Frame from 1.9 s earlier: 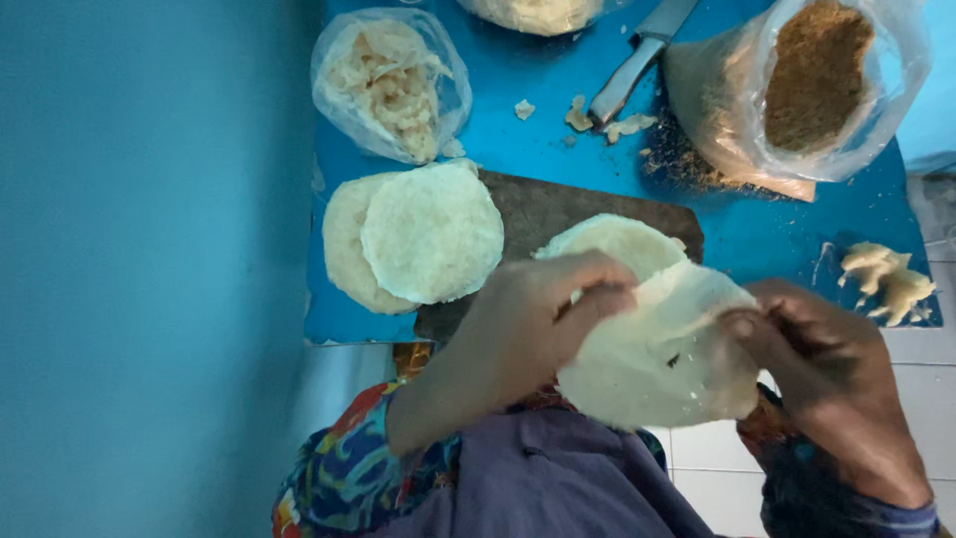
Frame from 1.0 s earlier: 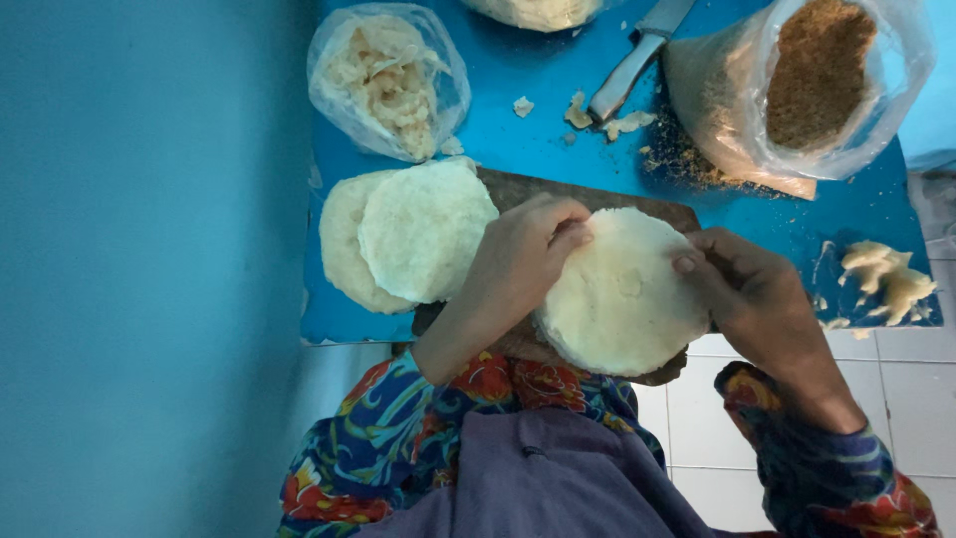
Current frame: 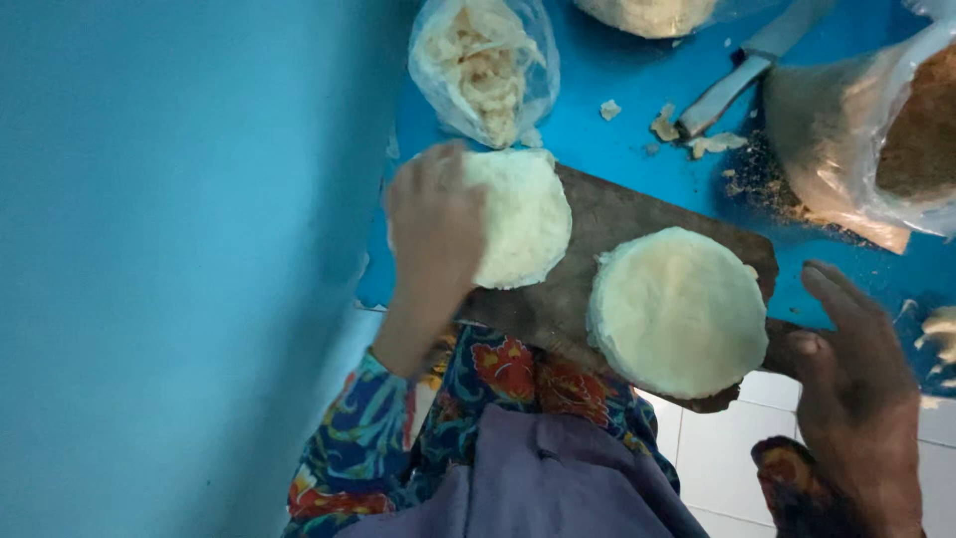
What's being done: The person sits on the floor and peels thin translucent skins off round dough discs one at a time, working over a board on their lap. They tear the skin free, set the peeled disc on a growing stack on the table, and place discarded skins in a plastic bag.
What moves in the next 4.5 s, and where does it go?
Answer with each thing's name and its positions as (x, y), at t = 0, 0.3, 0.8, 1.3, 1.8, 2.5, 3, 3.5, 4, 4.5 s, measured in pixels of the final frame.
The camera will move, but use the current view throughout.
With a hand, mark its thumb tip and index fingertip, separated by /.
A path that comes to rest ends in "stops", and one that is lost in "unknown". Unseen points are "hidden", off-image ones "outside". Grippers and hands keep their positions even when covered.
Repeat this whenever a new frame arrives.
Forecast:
layered round dough disc: (511, 218) (504, 217) (667, 295) (700, 217) (656, 192) (681, 177) (658, 201) (668, 221) (651, 231) (644, 243)
left hand: (483, 190)/(460, 148) (465, 181)/(453, 175) (623, 206)/(624, 190) (725, 322)/(671, 201) (608, 202)/(614, 202) (619, 232)/(645, 206) (657, 232)/(629, 190) (633, 209)/(633, 178) (619, 208)/(624, 180) (605, 191)/(589, 197)
right hand: (801, 334)/(814, 279) (758, 326)/(765, 276) (683, 288)/(675, 250) (755, 240)/(711, 258) (684, 250)/(662, 244) (686, 208)/(701, 168) (668, 211)/(684, 186) (661, 220)/(674, 180) (653, 229)/(659, 187) (652, 251)/(654, 206)

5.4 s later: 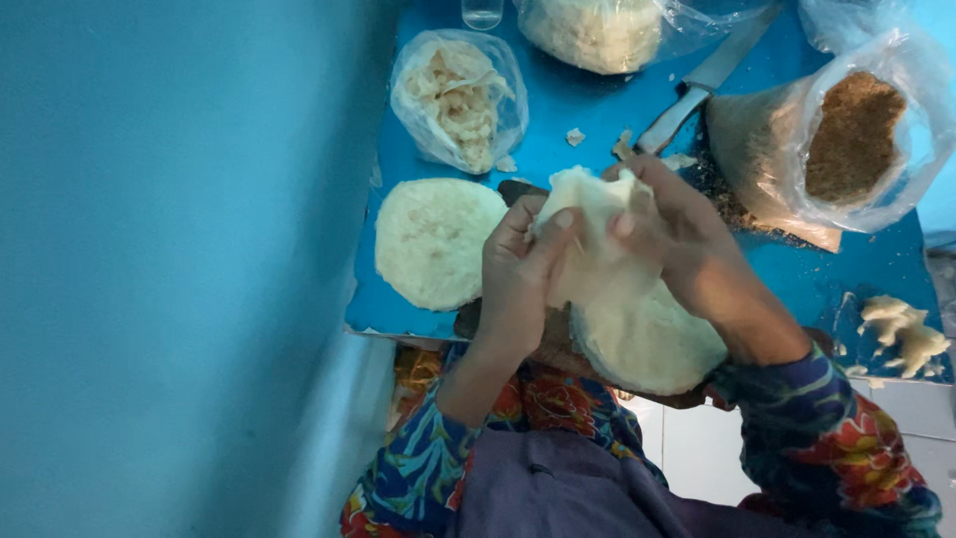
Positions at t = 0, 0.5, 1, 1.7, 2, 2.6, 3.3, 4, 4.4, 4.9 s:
layered round dough disc: (597, 236) (589, 211) (433, 197) (513, 266) (513, 266) (513, 266) (513, 266) (513, 266) (517, 269) (650, 275)
thin round dough skin: hidden (629, 198) (621, 173) (706, 250) (687, 314) (697, 312) (683, 302) (688, 301) (673, 347) (673, 347)
left hand: (567, 212)/(572, 213) (548, 221)/(560, 204) (380, 193)/(415, 163) (634, 238)/(651, 218) (643, 295)/(635, 279) (626, 278)/(620, 264) (616, 395)/(617, 378) (633, 424)/(652, 341) (480, 258)/(469, 227) (574, 297)/(574, 278)
right hand: (616, 217)/(605, 178) (636, 184)/(630, 164) (636, 147)/(621, 135) (749, 258)/(749, 247) (708, 315)/(702, 312) (708, 312)/(708, 302) (700, 399)/(694, 374) (706, 377)/(700, 319) (688, 349)/(674, 294) (621, 328)/(626, 232)

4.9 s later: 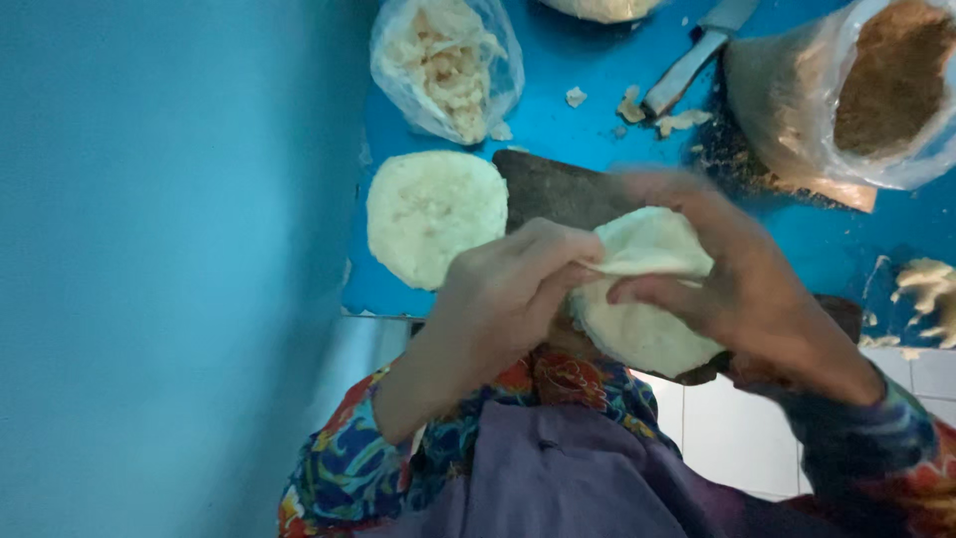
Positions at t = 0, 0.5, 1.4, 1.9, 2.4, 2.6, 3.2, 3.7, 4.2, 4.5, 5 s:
layered round dough disc: (645, 251) (694, 216) (631, 263) (625, 234) (617, 250) (622, 247) (622, 268) (611, 270) (576, 252) (565, 249) (612, 269)
left hand: (575, 272)/(575, 252) (607, 264)/(620, 240) (593, 252)/(609, 215) (616, 251)/(628, 230) (614, 262)/(611, 241) (617, 265)/(623, 242) (588, 255)/(600, 230) (604, 279)/(589, 239) (547, 236)/(551, 235) (531, 234)/(543, 231) (574, 260)/(579, 246)
right hand: (626, 304)/(630, 200) (741, 180)/(730, 152) (701, 219)/(698, 218) (629, 273)/(641, 227) (656, 248)/(658, 229) (637, 266)/(651, 232) (671, 235)/(685, 221) (645, 267)/(649, 248) (649, 318)/(644, 298) (638, 417)/(626, 413) (629, 277)/(651, 257)

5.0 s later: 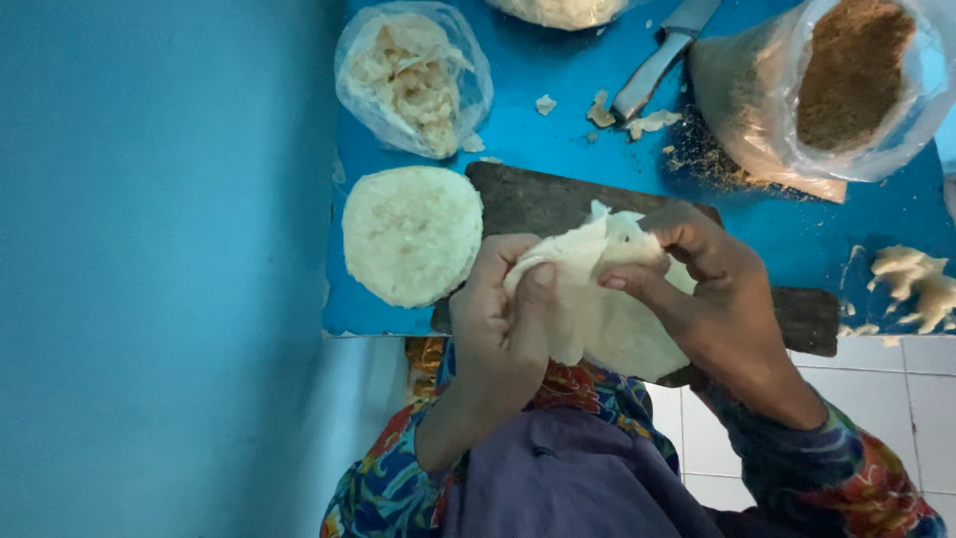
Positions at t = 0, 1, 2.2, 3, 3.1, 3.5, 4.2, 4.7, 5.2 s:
layered round dough disc: (583, 276) (589, 253) (543, 248) (509, 226) stops
thin round dough skin: hidden (644, 245) (785, 265) (768, 266) (737, 282) (690, 314) (643, 304) (642, 296) (628, 288)
left hand: (548, 268)/(553, 253) (578, 266)/(550, 220) (574, 319)/(550, 314) (631, 356)/(621, 327) (649, 340)/(626, 269) (624, 311)/(627, 300) (578, 281)/(565, 268) (577, 304)/(567, 267) (577, 358)/(594, 325)
right hand: (606, 280)/(626, 259) (640, 232)/(643, 223) (814, 241)/(807, 223) (785, 247)/(770, 226) (773, 269)/(752, 241) (754, 294)/(766, 253) (678, 252)/(678, 244) (659, 244)/(667, 220) (709, 349)/(693, 313)

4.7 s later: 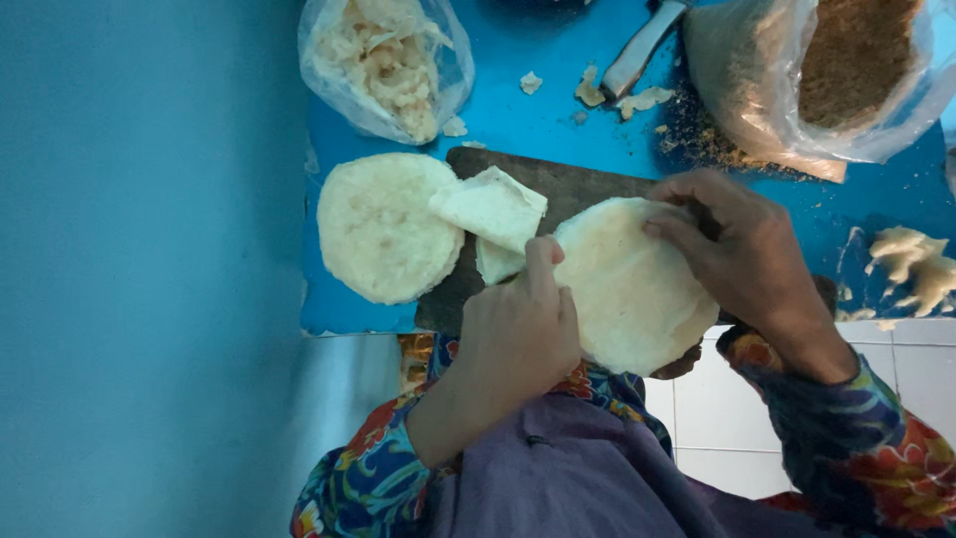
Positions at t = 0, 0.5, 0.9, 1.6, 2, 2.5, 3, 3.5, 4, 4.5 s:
layered round dough disc: (493, 214) (493, 214) (493, 214) (493, 214) (497, 215) (592, 241) (633, 282) (639, 278) (699, 249) (640, 233)
thin round dough skin: (635, 287) (622, 284) (626, 285) (627, 284) (648, 331) stops
left hand: (567, 291)/(557, 253) (567, 348)/(585, 314) (586, 362)/(587, 344) (585, 349)/(599, 312) (502, 220)/(478, 187) (553, 270)/(579, 230) (588, 243)/(593, 193) (571, 215)/(579, 192) (634, 232)/(648, 231) (630, 243)/(639, 218)
right hand: (651, 227)/(659, 200) (702, 333)/(686, 298) (681, 366)/(666, 337) (695, 340)/(690, 313) (709, 321)/(705, 302) (618, 301)/(639, 175) (732, 210)/(663, 233) (733, 197)/(657, 207) (756, 152)/(713, 165) (668, 255)/(686, 222)

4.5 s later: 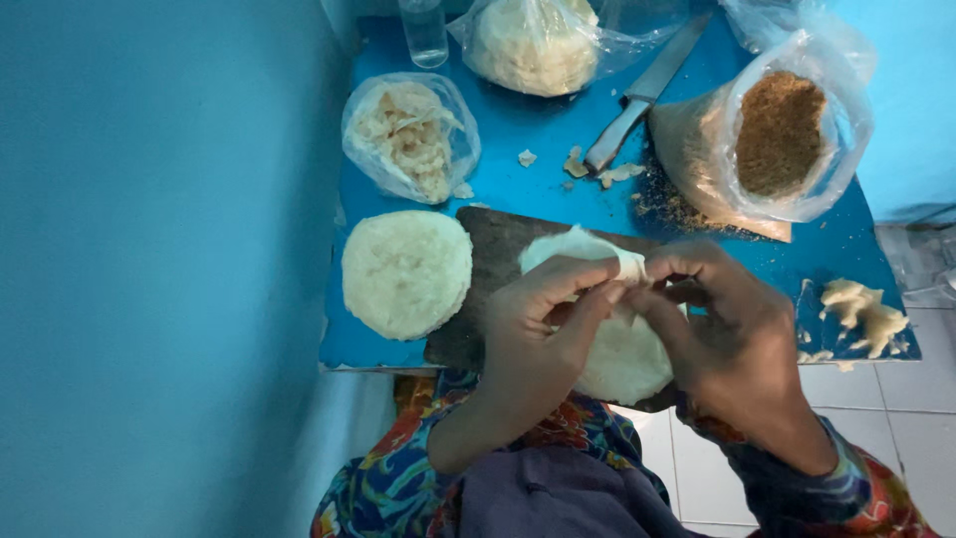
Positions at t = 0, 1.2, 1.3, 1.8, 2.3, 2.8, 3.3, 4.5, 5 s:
layered round dough disc: (612, 276) (600, 300) (596, 295) (595, 288) (602, 285) (590, 299) (609, 289) (594, 288) (603, 295)
left hand: (609, 291)/(616, 272) (567, 282)/(563, 276) (578, 290)/(577, 278) (605, 311)/(588, 274) (580, 295)/(591, 277) (580, 287)/(573, 279) (567, 306)/(573, 286) (588, 300)/(574, 272) (572, 277)/(577, 272)
right hand: (643, 304)/(656, 276) (640, 273)/(653, 252) (637, 281)/(632, 258) (627, 288)/(640, 278) (610, 305)/(612, 277) (626, 288)/(636, 269) (627, 285)/(631, 271) (641, 274)/(656, 247) (636, 296)/(643, 246)

